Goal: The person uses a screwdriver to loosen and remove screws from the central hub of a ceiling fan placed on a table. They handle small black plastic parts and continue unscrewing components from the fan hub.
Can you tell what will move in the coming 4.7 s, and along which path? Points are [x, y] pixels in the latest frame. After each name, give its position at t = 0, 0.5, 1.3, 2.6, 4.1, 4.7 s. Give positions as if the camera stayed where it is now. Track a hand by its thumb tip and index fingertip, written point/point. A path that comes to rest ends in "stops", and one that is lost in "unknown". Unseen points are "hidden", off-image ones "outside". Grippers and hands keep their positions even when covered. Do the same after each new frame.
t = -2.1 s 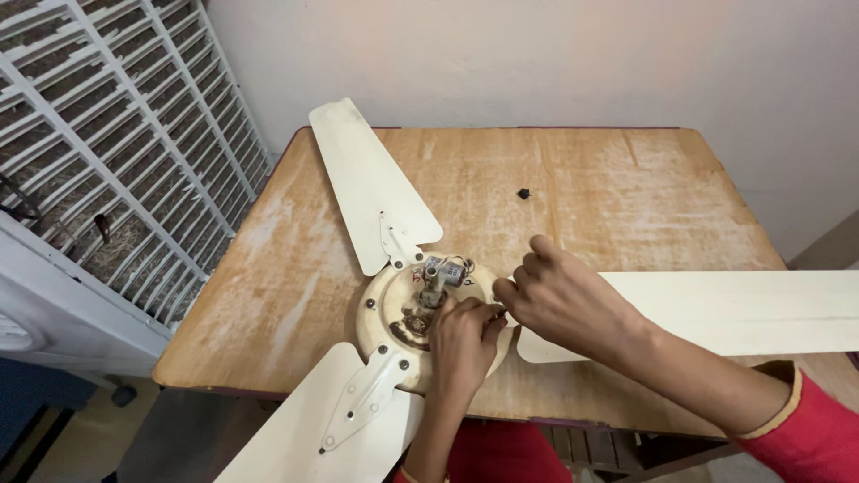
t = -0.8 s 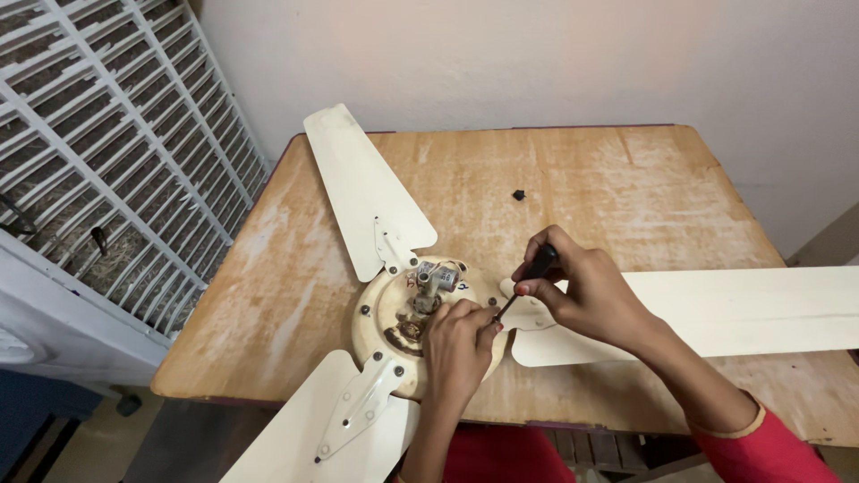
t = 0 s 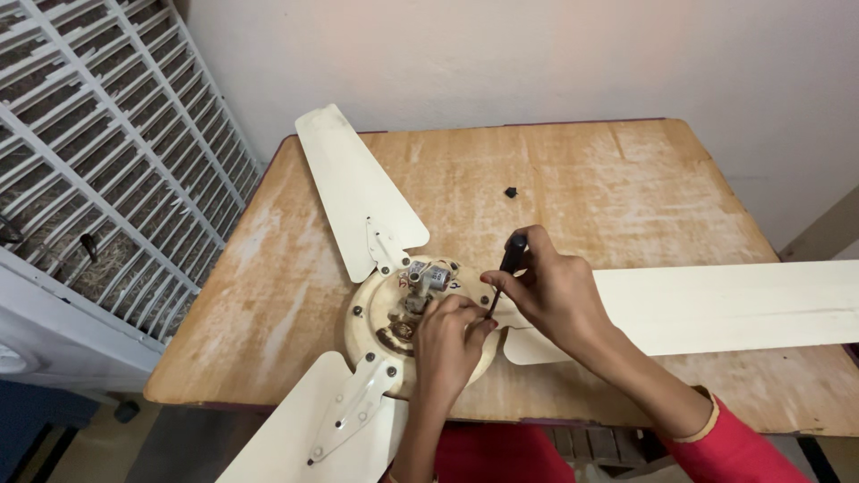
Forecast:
black-handled screwdriver: [507, 268] [522, 264] [600, 279] [571, 324] [511, 289] [512, 284]
left hand: [492, 322]/[486, 315] [503, 323]/[483, 301] [491, 312]/[492, 307] [482, 324]/[490, 319] [482, 325]/[477, 298] [490, 319]/[487, 312]
right hand: [488, 275]/[517, 244] [511, 260]/[537, 237] [633, 257]/[622, 273] [566, 336]/[549, 310] [493, 298]/[515, 290] [489, 294]/[522, 287]

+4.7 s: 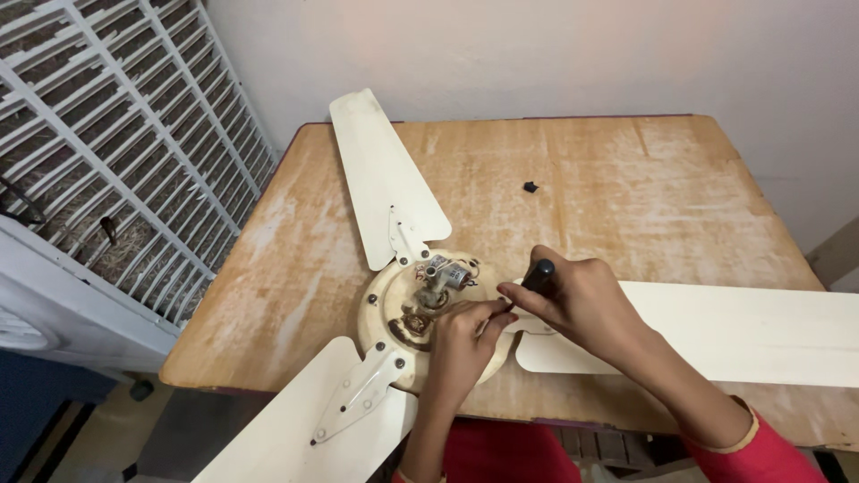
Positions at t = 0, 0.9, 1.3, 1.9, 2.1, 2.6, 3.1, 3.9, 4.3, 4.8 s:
black-handled screwdriver: [532, 282] [514, 275] [513, 275] [506, 271] [510, 278] [514, 271] [512, 267] [503, 275] stops
right hand: [507, 291]/[541, 285] [518, 254]/[512, 238] [502, 268]/[526, 251] [525, 266]/[505, 243] [521, 259]/[500, 247] [508, 266]/[524, 251] [514, 274]/[507, 235] [512, 269]/[498, 239] [512, 270]/[498, 237] [507, 281]/[504, 256]

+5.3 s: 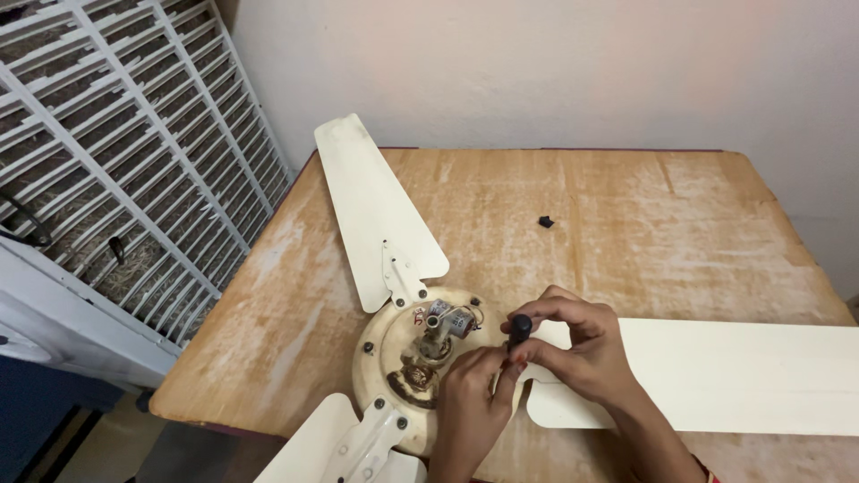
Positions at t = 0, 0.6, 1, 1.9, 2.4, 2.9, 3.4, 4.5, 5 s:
left hand: [518, 361]/[511, 360] [511, 365]/[514, 361] [517, 365]/[513, 355] [515, 364]/[510, 353] [500, 369]/[511, 359] [504, 361]/[506, 360] [512, 361]/[510, 354] [501, 363]/[510, 354] [515, 362]/[510, 348]
right hand: [515, 352]/[514, 319] [523, 348]/[510, 308] [516, 346]/[513, 318] [510, 344]/[523, 321] [516, 346]/[507, 298] [512, 354]/[510, 314] [508, 350]/[531, 318] [508, 340]/[540, 311] [513, 340]/[514, 295]

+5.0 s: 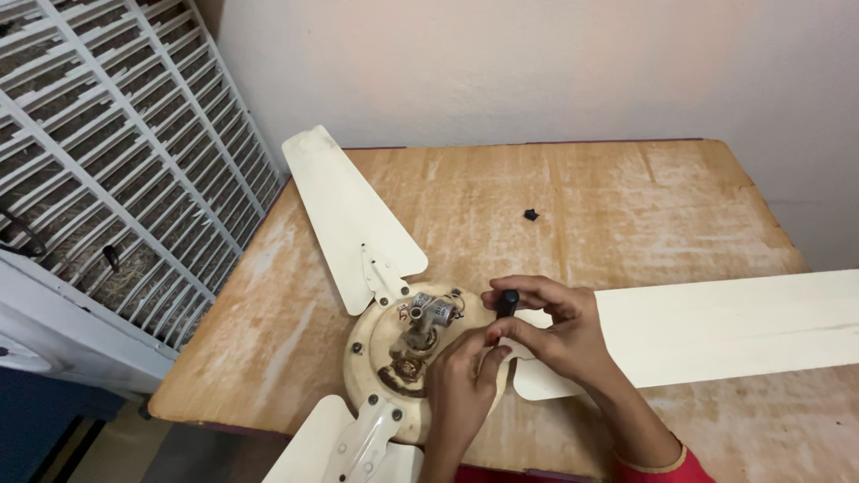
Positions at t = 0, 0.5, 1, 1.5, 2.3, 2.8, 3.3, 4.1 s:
black-handled screwdriver: [505, 310] [498, 314] [492, 314] [493, 308] [506, 317] [496, 325] [492, 328] [507, 329]
left hand: [499, 349]/[494, 335] [482, 351]/[495, 337] [491, 348]/[492, 328] [484, 344]/[487, 328] [495, 350]/[496, 338] stops
right hand: [495, 327]/[493, 283] [495, 329]/[482, 290] [494, 325]/[479, 303] [492, 308]/[485, 281] [507, 278]/[500, 283] [483, 250]/[502, 303] [495, 241]/[505, 294] [529, 320]/[531, 314]

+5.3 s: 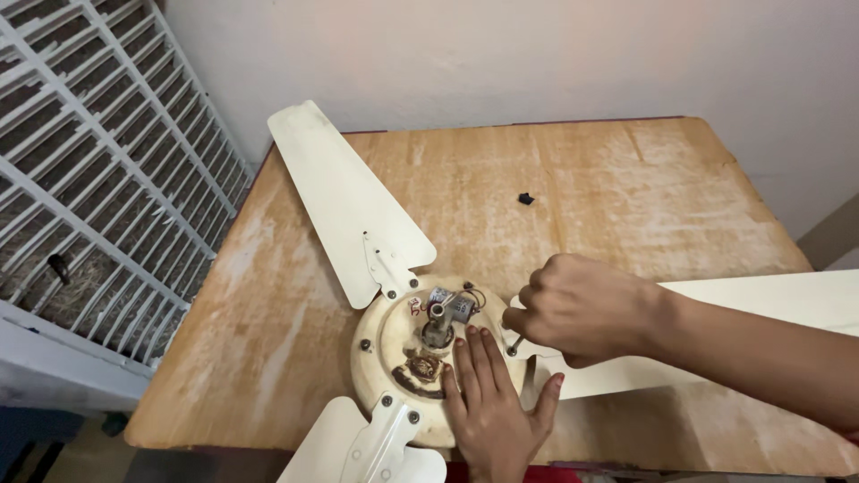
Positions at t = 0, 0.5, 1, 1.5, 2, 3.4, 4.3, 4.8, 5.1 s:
black-handled screwdriver: [522, 337] [518, 340] [521, 344] [513, 350] [523, 343] [521, 348] [530, 311] [522, 313] [523, 314]
left hand: [554, 371]/[480, 332] [551, 371]/[479, 331] [543, 375]/[481, 336] [540, 372]/[479, 336] [538, 369]/[477, 333] [537, 373]/[476, 337] stops
right hand: [568, 331]/[541, 316] [562, 341]/[537, 313] [555, 347]/[541, 317] [547, 337]/[551, 325] [561, 348]/[567, 331] [555, 353]/[564, 336] [557, 310]/[541, 300] [552, 316]/[541, 304] [552, 312]/[548, 301]

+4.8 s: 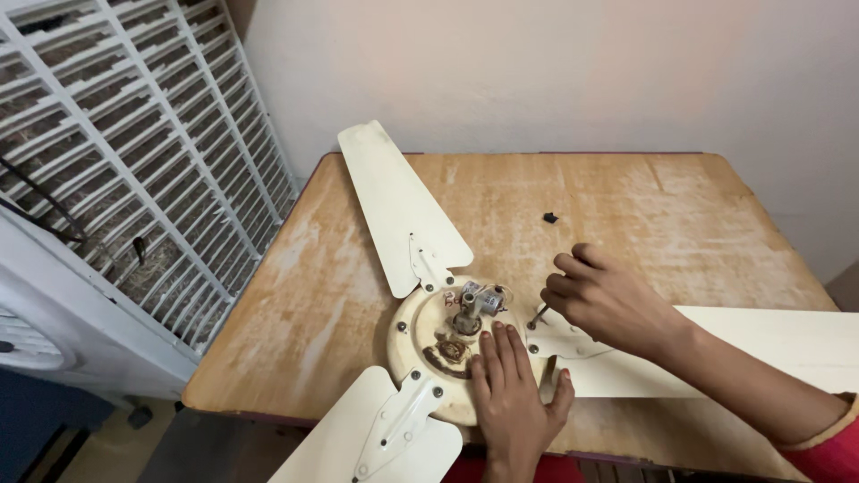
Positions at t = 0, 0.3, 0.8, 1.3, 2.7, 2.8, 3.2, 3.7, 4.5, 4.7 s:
black-handled screwdriver: [546, 306] [547, 307] [538, 315] [538, 313] [563, 280] [564, 271] [538, 299] [539, 304] [540, 308] [545, 312]
left hand: [560, 368]/[506, 328] [560, 367]/[514, 323] [560, 367]/[516, 325] [559, 366]/[514, 325] [530, 400]/[501, 369] [519, 394]/[480, 356] [521, 370]/[447, 320] [533, 375]/[450, 325] [487, 340]/[435, 302] [494, 349]/[442, 311]
right hand: [573, 309]/[563, 299] [573, 306]/[570, 296] [566, 314]/[569, 303] [557, 306]/[565, 304] [579, 287]/[575, 280] [575, 281]/[577, 279] [539, 305]/[555, 307] [543, 323]/[551, 314] [547, 330]/[554, 319] [554, 337]/[561, 329]

